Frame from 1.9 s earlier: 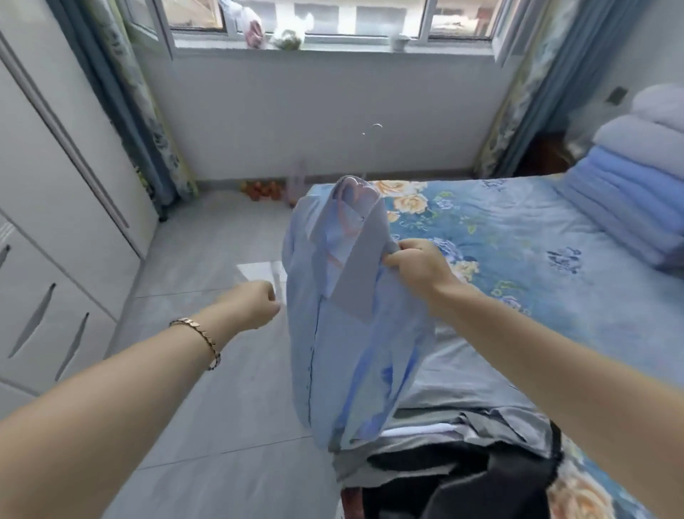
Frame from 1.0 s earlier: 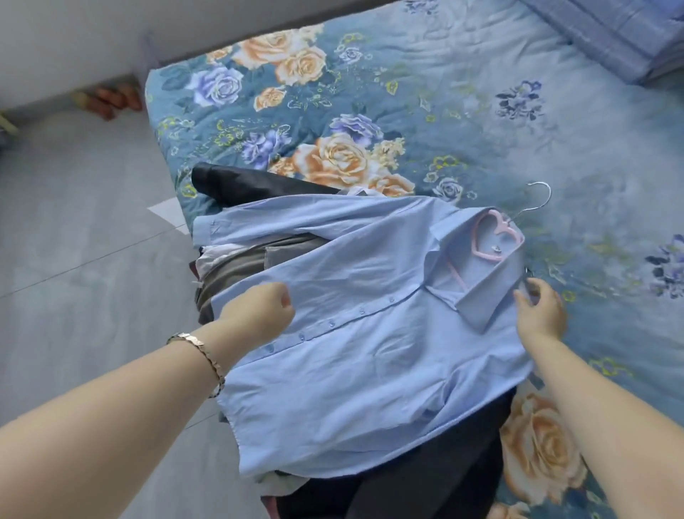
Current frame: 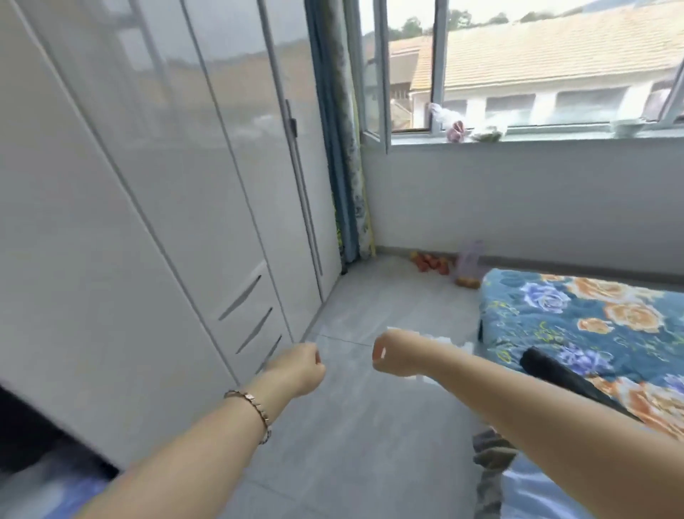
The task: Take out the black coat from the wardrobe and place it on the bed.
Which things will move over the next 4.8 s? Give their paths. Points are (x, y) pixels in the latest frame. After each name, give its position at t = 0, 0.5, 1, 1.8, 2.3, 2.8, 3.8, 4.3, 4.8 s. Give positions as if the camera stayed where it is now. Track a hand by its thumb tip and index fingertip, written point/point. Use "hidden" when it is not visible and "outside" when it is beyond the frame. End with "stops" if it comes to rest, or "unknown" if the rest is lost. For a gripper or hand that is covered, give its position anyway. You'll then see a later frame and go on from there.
black zip jacket on white hanger: hidden outside outside outside outside outside (309, 396) outside outside
left hand: (315, 361)/(317, 365) outside outside outside outside outside (239, 364)/(239, 378) (569, 409)/(568, 418) (662, 482)/(664, 492)
right hand: (378, 357)/(380, 362) outside/(9, 290) outside outside outside outside (330, 280)/(329, 306) outside outside

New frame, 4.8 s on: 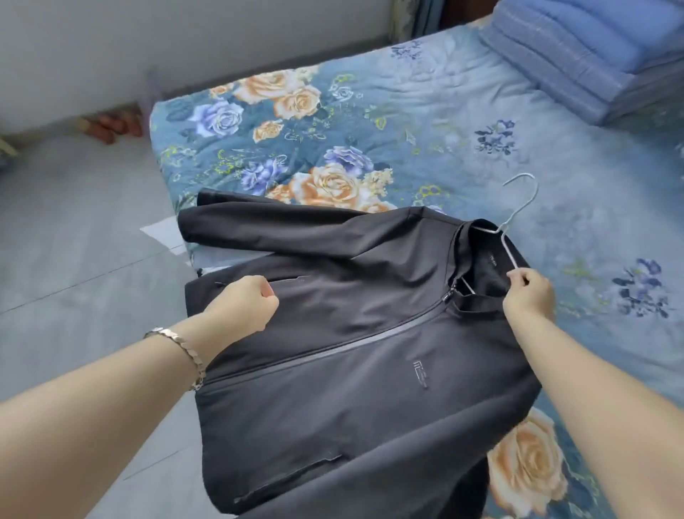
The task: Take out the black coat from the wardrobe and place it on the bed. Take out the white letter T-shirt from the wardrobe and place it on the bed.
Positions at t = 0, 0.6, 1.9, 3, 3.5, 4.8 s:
black zip jacket on white hanger: (363, 348) (319, 379) stops
right hand: (519, 277)/(505, 277) (386, 327)/(393, 328) unknown

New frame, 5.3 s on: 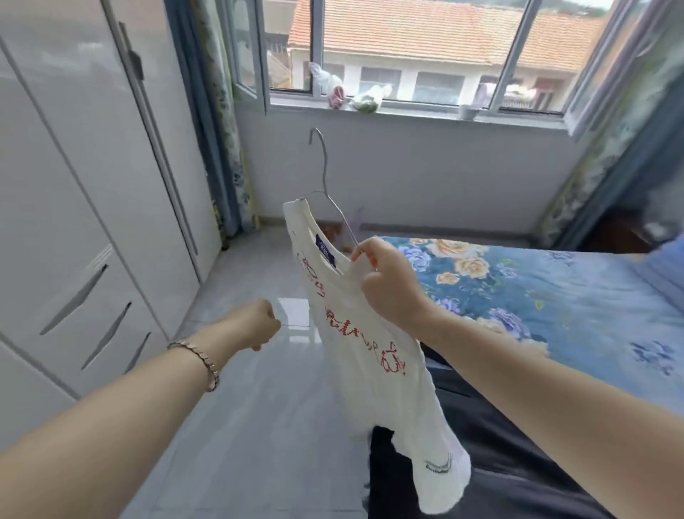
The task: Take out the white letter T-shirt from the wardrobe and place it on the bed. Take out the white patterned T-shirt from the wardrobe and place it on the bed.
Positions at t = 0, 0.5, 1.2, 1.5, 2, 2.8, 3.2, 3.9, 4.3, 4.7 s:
white T-shirt with red lettering: (363, 358) (446, 337) (526, 476) (540, 493) (499, 451) stops
left hand: (271, 319)/(271, 327) (367, 296)/(365, 305) (508, 361)/(506, 368) (514, 373)/(510, 380) (488, 367)/(489, 374) outside unknown
right hand: (368, 267)/(349, 260) (576, 308)/(566, 277) outside outside (593, 443)/(575, 436) (146, 331)/(145, 329) outside unknown

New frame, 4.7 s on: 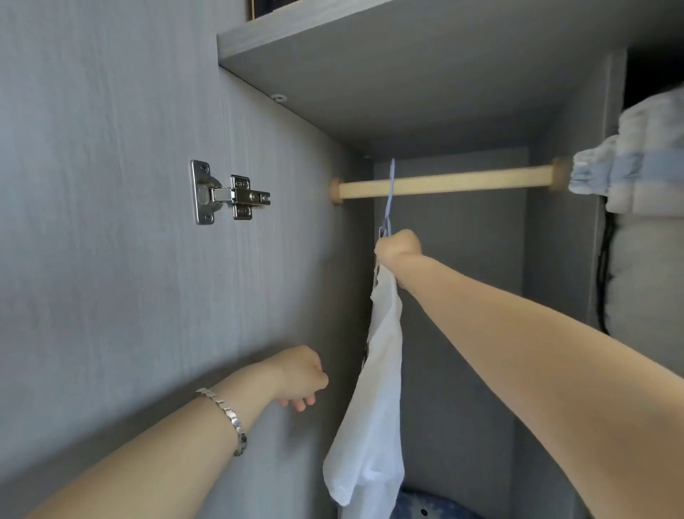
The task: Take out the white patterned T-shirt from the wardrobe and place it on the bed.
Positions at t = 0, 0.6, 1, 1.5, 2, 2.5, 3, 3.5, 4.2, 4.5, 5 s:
white T-shirt with black lettering and tree print: (374, 401) outside hidden hidden hidden hidden hidden hidden hidden hidden hidden
left hand: (320, 378)/(320, 386) (386, 469)/(385, 488) outside unknown
right hand: (383, 242)/(387, 240) (507, 436)/(515, 465) unknown

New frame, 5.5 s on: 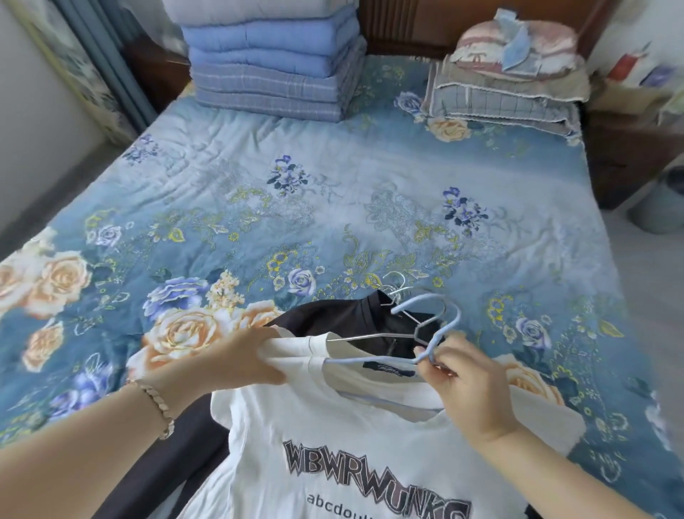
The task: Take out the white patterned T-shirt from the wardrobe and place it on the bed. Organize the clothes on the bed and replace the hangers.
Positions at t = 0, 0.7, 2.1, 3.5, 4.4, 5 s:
white T-shirt with red lettering: (369, 366) hidden outside hidden hidden hidden
white T-shirt with black lettering and tree print: (369, 465) outside (17, 370) (129, 316) stops

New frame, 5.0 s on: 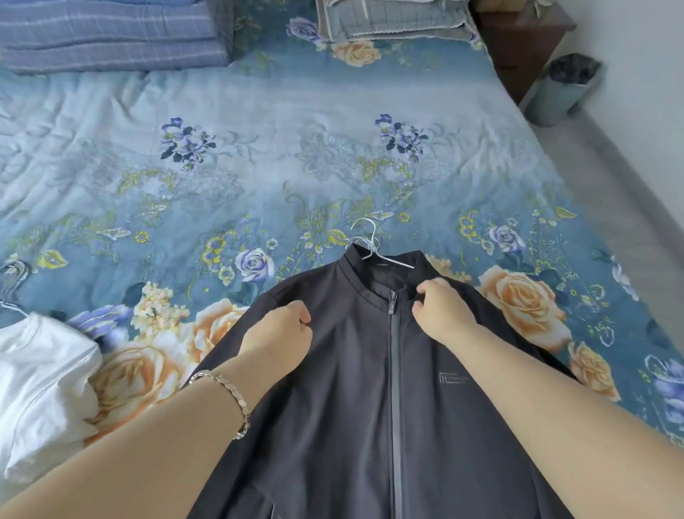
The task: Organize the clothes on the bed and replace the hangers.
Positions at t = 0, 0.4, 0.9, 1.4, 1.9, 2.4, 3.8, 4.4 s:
black zip jacket on white hanger: (379, 417) (382, 412) (384, 414) (410, 469) outside hidden (673, 262) (578, 292)
left hand: (295, 319)/(306, 313) (291, 305)/(302, 300) (277, 307)/(290, 302) (341, 350)/(318, 278) unknown
right hand: (419, 299)/(418, 288) (395, 283)/(397, 265) (398, 285)/(404, 279) (475, 337)/(506, 358) unknown

